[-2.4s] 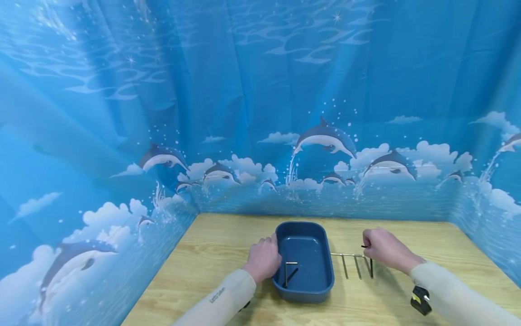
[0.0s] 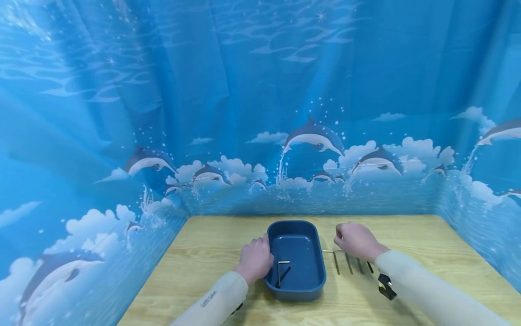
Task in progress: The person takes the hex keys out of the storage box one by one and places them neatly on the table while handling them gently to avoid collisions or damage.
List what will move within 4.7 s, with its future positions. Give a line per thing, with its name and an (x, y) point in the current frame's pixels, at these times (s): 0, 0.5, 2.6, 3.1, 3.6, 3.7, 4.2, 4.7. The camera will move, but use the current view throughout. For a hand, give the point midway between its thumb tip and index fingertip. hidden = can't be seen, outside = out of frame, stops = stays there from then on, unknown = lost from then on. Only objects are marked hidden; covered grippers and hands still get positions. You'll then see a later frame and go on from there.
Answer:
silver hex key: (278, 271) (278, 271) (278, 277) hidden hidden hidden (315, 258) (337, 249)
right hand: (339, 240) (306, 242) (277, 263) (274, 264) (280, 258) (282, 255) (300, 244) (325, 236)

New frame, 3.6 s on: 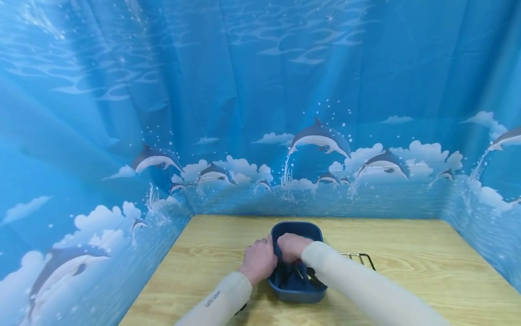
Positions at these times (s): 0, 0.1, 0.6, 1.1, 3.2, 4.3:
silver hex key: hidden hidden (320, 260) (342, 251) (386, 266) hidden
right hand: (284, 259) (286, 256) (304, 246) (330, 238) (377, 253) (315, 259)

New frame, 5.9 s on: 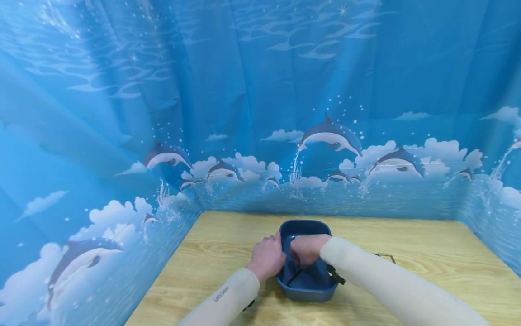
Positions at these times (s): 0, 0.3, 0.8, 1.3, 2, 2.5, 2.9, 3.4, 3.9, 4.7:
black hex key: (294, 276) (294, 276) (295, 273) (300, 265) (302, 265) (306, 263) (313, 255) (332, 247) (363, 245) (409, 263)
right hand: (300, 267) (298, 268) (302, 270) (308, 266) (298, 266) (299, 263) (305, 255) (325, 241) (356, 241) (406, 255)

